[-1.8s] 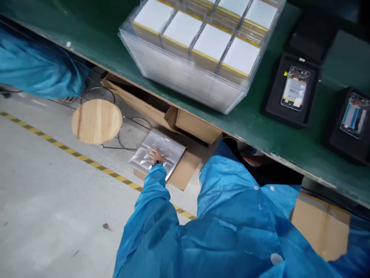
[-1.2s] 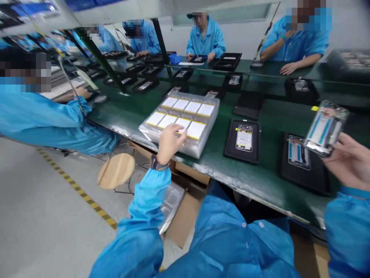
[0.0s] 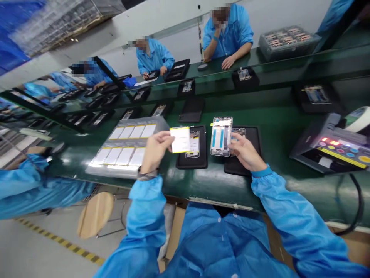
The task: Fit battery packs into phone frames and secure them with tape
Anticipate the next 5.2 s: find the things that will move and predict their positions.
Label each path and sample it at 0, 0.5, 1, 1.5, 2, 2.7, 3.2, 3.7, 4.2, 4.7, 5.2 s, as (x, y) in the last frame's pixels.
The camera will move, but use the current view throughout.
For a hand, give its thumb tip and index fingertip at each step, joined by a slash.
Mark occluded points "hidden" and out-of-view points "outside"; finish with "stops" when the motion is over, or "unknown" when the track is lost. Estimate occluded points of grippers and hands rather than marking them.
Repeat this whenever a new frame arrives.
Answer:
phone frame: (221, 136) (218, 135) (220, 136) (219, 142) (222, 145) (223, 148) (224, 148) (223, 148) (226, 148) (239, 145) (231, 143)
white battery pack with yellow edges: (180, 140) (217, 138) (219, 138) (220, 145) (222, 149) (223, 151) (224, 151) (224, 151) (226, 152) (238, 148) (231, 144)
left hand: (172, 138)/(170, 137) (216, 135)/(213, 133) (216, 136)/(211, 129) (221, 135)/(220, 136) (224, 137)/(222, 138) (225, 139)/(223, 140) (227, 139)/(224, 140) (227, 140)/(224, 141) (228, 140)/(226, 140) (236, 150)/(236, 146) (231, 144)/(229, 142)
right hand: (225, 146)/(225, 134) (223, 145)/(224, 135) (223, 145)/(226, 135) (222, 140)/(227, 141) (226, 137)/(228, 140) (224, 139)/(228, 141) (227, 138)/(230, 141) (226, 140)/(229, 141) (228, 138)/(231, 140) (245, 133)/(249, 139) (328, 160)/(331, 169)

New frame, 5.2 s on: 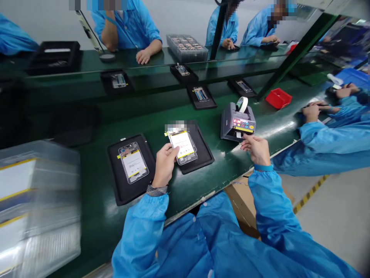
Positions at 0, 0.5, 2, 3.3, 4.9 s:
phone frame: (182, 144) (180, 144) (180, 142) (154, 118) outside
phone frame: (179, 130) (179, 130) (179, 130) (179, 130) (185, 142)
white battery pack with yellow edges: (182, 145) (180, 145) (181, 143) (153, 120) hidden
small piece of white tape: (239, 135) (238, 137) (189, 154) hidden hidden
left hand: (182, 146)/(179, 143) (181, 146)/(178, 144) (182, 146)/(179, 143) (150, 119)/(149, 118) outside
right hand: (242, 134)/(244, 139) (238, 136)/(241, 139) (190, 153)/(194, 156) (166, 127)/(169, 131) (191, 138)/(194, 138)

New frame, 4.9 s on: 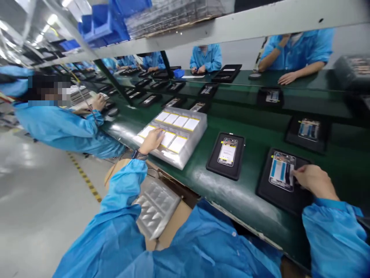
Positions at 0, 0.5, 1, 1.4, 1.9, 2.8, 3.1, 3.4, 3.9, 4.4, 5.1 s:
phone frame: (282, 171) (284, 167) (287, 162) (270, 164) (274, 162) (276, 166) (268, 167) (268, 167) (268, 168) (269, 170) (270, 170)
white battery pack with yellow edges: (167, 139) (168, 140) (214, 152) (270, 166) (270, 164) (274, 168) (266, 170) (266, 170) (266, 172) (267, 173) (269, 174)
left hand: (165, 135)/(164, 131) (176, 138)/(170, 139) unknown

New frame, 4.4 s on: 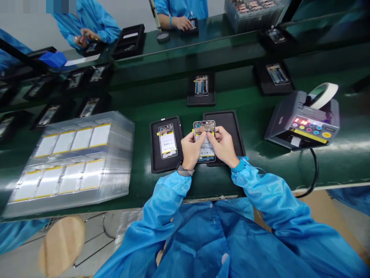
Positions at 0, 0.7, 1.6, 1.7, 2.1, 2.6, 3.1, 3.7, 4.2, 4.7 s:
phone frame: (205, 141) (205, 141) (208, 141) (209, 141) (217, 137) (209, 136) stops
white battery pack with yellow edges: (205, 145) (206, 145) (208, 145) (210, 144) (217, 139) (209, 137) stops
small piece of white tape: hidden hidden hidden hidden (296, 142) (296, 142) (296, 142) (294, 143) (250, 150) (215, 149)
left hand: (206, 133)/(204, 132) (207, 133)/(205, 133) (208, 134)/(207, 132) (209, 135)/(208, 131) (219, 143)/(216, 139) (211, 138)/(209, 133) (209, 138)/(207, 133) (209, 138)/(207, 133) (211, 140)/(210, 133) (212, 140)/(210, 134)
right hand: (207, 133)/(209, 134) (207, 133)/(208, 133) (209, 131)/(212, 133) (210, 131)/(213, 133) (219, 124)/(220, 125) (264, 138)/(263, 142) (296, 141)/(296, 150) (294, 140)/(296, 148) (255, 150)/(257, 153) (216, 149)/(220, 152)

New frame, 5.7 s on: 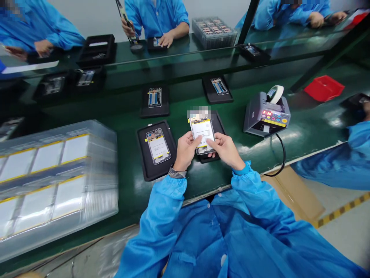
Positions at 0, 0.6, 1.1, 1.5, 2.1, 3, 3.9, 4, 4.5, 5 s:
phone frame: (202, 134) (200, 134) (207, 134) (191, 139) (195, 137) (220, 132) (184, 79) (183, 78) (165, 87) (165, 87)
phone frame: (154, 97) (154, 97) (154, 97) (154, 97) (154, 97) (154, 97) (154, 97) (154, 97) (130, 81) hidden
white battery pack with yellow edges: (203, 134) (200, 134) (207, 138) (192, 142) (196, 140) (220, 133) (184, 80) (183, 81) (165, 88) (165, 88)
black foam tray: (212, 137) (212, 137) (212, 137) (212, 137) (212, 137) (208, 136) (177, 91) (177, 89) (165, 92) (165, 92)
small piece of white tape: (208, 146) (209, 149) (210, 152) (199, 155) (200, 154) hidden hidden hidden hidden hidden
left hand: (204, 136)/(202, 131) (202, 136)/(201, 131) (208, 140)/(205, 135) (197, 132)/(195, 129) (196, 131)/(195, 133) (189, 137)/(187, 137) (156, 97)/(155, 98) (157, 97)/(155, 98) (126, 101)/(119, 101) unknown
right hand: (205, 141)/(208, 143) (201, 144)/(206, 143) (208, 126)/(207, 122) (196, 130)/(194, 127) (195, 131)/(196, 129) (219, 120)/(219, 118) (213, 123)/(212, 123) (214, 123)/(213, 122) (212, 124)/(210, 124) (205, 124)/(204, 127)

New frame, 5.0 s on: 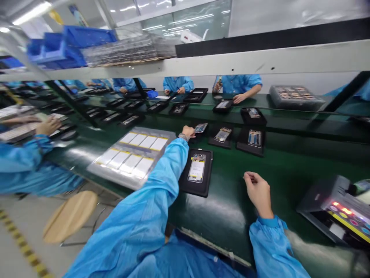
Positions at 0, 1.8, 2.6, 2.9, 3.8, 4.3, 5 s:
phone frame: hidden (234, 179) (234, 171) (233, 171) (229, 175) (234, 179) (235, 180)
white battery pack with yellow edges: hidden (144, 147) (229, 171) (227, 171) (224, 178) (227, 184) (226, 185)
right hand: (244, 173)/(243, 174) (237, 174)/(232, 173) (235, 174)/(230, 171) (235, 174)/(230, 172) (229, 175)/(228, 177) (232, 174)/(233, 176) (233, 174)/(231, 176)

